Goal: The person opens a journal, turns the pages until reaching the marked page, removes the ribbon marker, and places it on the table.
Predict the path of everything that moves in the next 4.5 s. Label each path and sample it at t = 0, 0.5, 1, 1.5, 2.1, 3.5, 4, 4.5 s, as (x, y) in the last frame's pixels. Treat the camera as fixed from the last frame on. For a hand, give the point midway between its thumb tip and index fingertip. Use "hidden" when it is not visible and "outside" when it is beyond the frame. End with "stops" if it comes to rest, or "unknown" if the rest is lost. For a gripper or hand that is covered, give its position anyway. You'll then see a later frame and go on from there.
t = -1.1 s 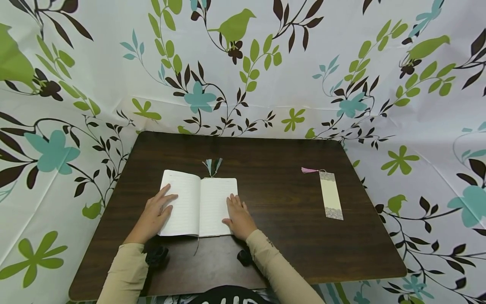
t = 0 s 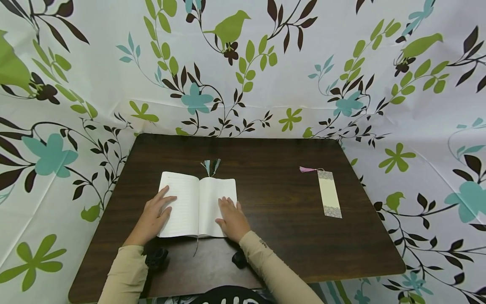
right hand: (214, 212) (206, 210) (212, 206) (210, 207) (185, 233) (223, 210) (221, 210) (214, 210)

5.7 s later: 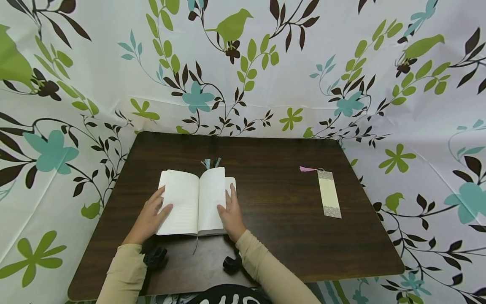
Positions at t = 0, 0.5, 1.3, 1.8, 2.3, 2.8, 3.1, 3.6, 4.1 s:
left hand: (163, 210) (165, 209) (166, 208) (162, 208) (161, 207) (159, 199) (162, 200) (165, 203) (166, 203)
right hand: (221, 196) (204, 207) (192, 226) (212, 215) (221, 210) (224, 209) (222, 213) (224, 216) (219, 216)

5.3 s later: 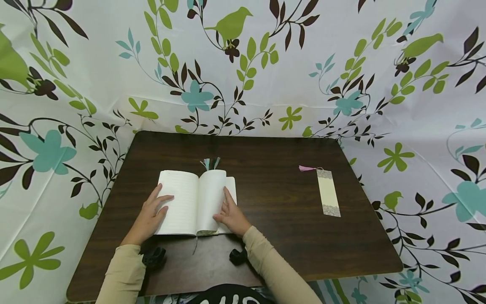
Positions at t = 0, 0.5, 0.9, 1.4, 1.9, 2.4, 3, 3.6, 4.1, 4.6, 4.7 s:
cream bookmark with light blue tassel: hidden hidden hidden (208, 202) (208, 203) (225, 199) (235, 193) (292, 192) (303, 191) stops
right hand: (215, 203) (215, 201) (203, 206) (184, 227) (194, 224) (217, 214) (238, 205) (296, 203) (305, 205) (275, 197) (261, 200)

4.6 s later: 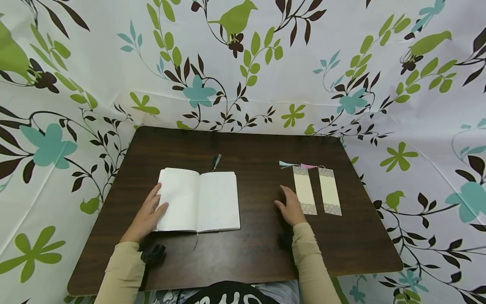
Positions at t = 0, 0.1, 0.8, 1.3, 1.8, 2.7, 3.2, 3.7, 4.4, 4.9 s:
pale green bookmark with dark green tassel: hidden hidden hidden hidden hidden hidden (209, 199) (209, 199) (204, 205) (199, 204)
right hand: (277, 195) (262, 197) (230, 214) (229, 214) (227, 211) (215, 205) (189, 228) (187, 231) (202, 213) (199, 213)

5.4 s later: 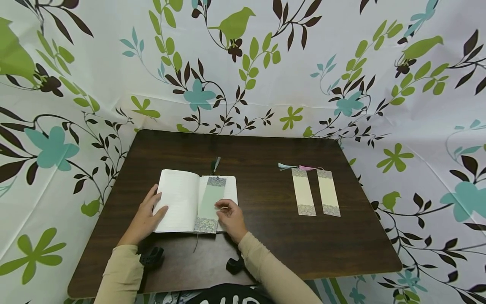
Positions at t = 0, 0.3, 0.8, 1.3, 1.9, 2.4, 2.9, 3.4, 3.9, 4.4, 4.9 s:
pale green bookmark with dark green tassel: (211, 203) (238, 199) (280, 195) stops
right hand: (213, 210) (243, 203) (287, 197) (273, 199) (234, 212) (228, 215) (227, 214) (225, 212) (224, 204) (195, 226) (188, 240)

